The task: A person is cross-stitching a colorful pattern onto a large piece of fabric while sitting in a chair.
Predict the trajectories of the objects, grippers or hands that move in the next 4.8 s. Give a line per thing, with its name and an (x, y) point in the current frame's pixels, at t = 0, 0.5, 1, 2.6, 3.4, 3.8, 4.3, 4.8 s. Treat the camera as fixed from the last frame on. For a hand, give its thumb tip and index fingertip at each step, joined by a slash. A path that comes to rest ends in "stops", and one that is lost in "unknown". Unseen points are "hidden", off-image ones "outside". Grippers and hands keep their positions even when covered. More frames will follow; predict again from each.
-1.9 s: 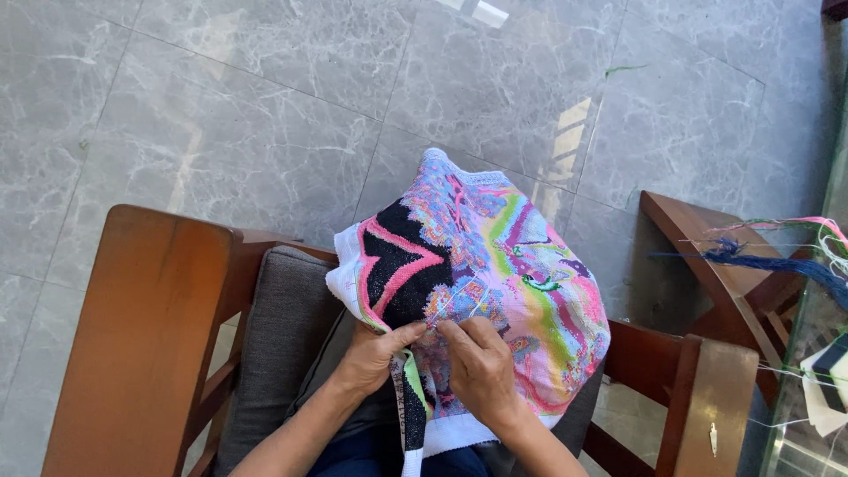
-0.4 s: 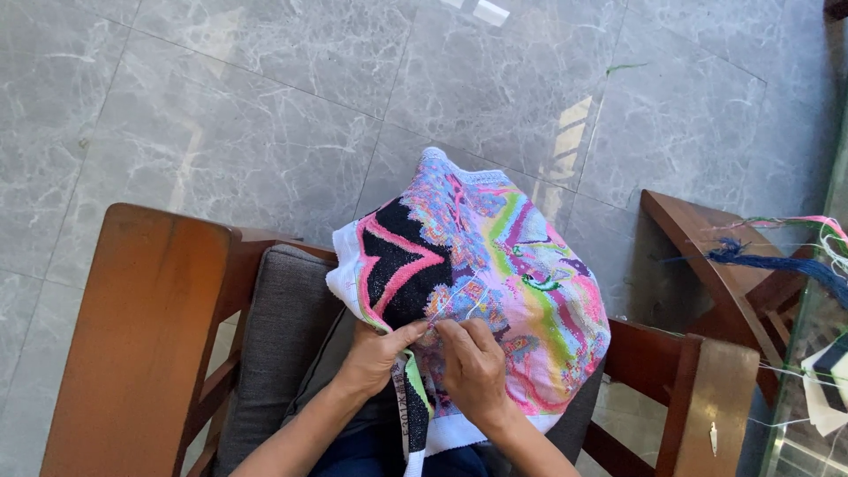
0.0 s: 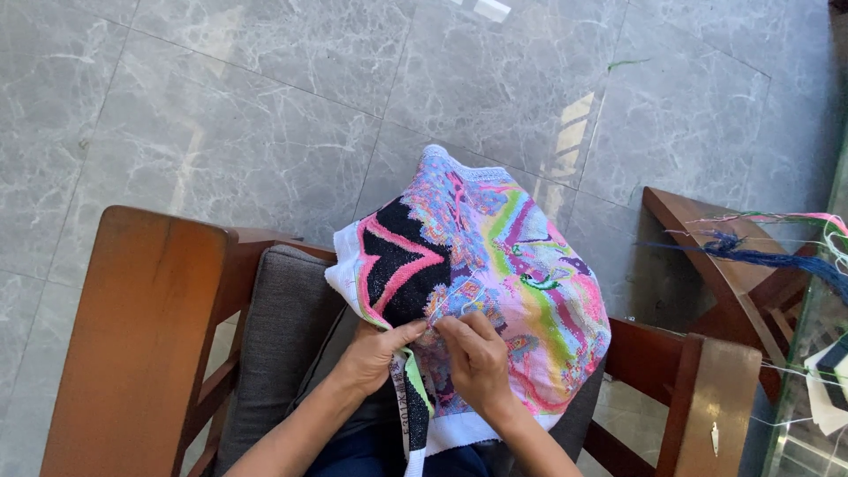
needle with white thread: (435, 322) (435, 323) (436, 332) hidden (435, 338) (434, 338) (433, 330) (440, 343)
left hand: (426, 325)/(417, 287) (428, 326)/(422, 291) (427, 334)/(413, 287) (430, 339)/(421, 294) (431, 340)/(417, 297) (430, 339)/(414, 292) (429, 343)/(423, 307) (425, 338)/(412, 297)
right hand: (443, 330)/(439, 320) (443, 326)/(440, 325) (443, 330)/(446, 327) (589, 472)/(579, 465) (442, 344)/(440, 337) (441, 342)/(439, 338) (442, 336)/(438, 341) (452, 349)/(449, 344)

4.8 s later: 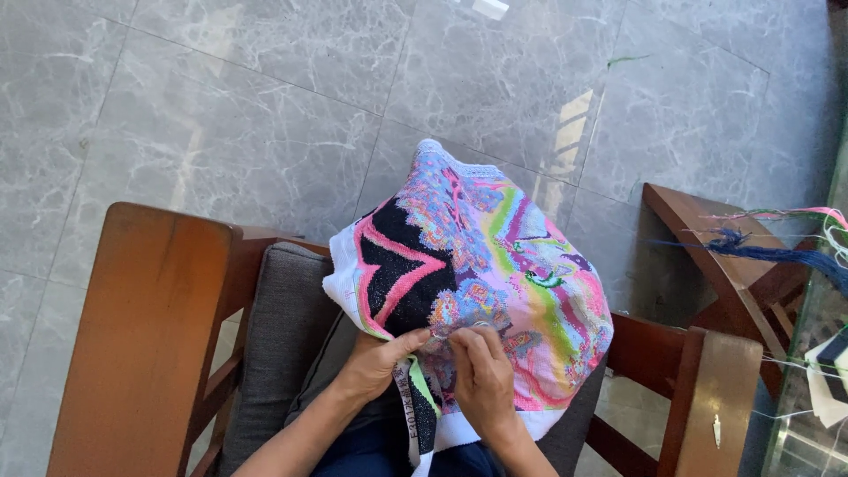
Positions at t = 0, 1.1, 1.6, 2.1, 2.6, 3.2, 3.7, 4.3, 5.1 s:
needle with white thread: (444, 337) (437, 332) (438, 330) (437, 329) (440, 332) (418, 326) (609, 218) (438, 330) (435, 328)
left hand: (429, 332)/(416, 292) (429, 331)/(415, 291) (430, 329)/(416, 286) (430, 329)/(431, 302) (433, 338)/(427, 297) (431, 339)/(418, 288) (434, 338)/(426, 299) (426, 329)/(416, 286) (426, 329)/(415, 290)
right hand: (456, 343)/(453, 338) (449, 338)/(443, 330) (447, 335)/(444, 331) (446, 330)/(443, 328) (449, 332)/(449, 329) (431, 322)/(430, 323) (676, 233)/(665, 243) (456, 336)/(446, 326) (455, 333)/(443, 324)

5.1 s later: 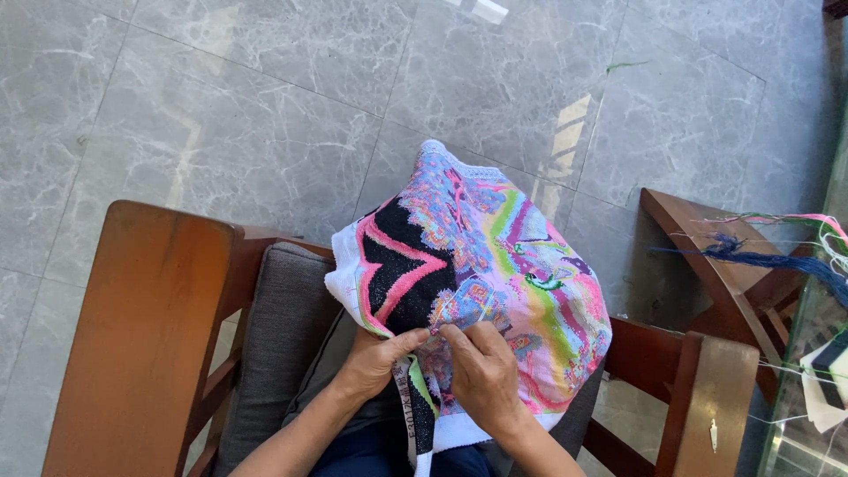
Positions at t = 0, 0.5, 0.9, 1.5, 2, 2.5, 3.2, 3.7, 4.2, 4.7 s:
needle with white thread: (437, 330) (435, 329) (437, 329) (432, 329) (441, 382) (542, 412) (438, 337) stops
left hand: (428, 331)/(416, 292) (429, 329)/(416, 289) (432, 329)/(426, 291) (430, 340)/(426, 298) (435, 342)/(429, 292) (434, 341)/(430, 303) (434, 341)/(425, 298) (434, 340)/(421, 296) (437, 348)/(431, 303) (431, 326)/(419, 291)
right hand: (457, 336)/(446, 327) (453, 332)/(445, 325) (448, 329)/(444, 327) (444, 332)/(444, 322) (468, 416)/(455, 416) outside (447, 342)/(447, 332) (448, 338)/(445, 335) (436, 334)/(444, 334) (444, 335)/(447, 341)

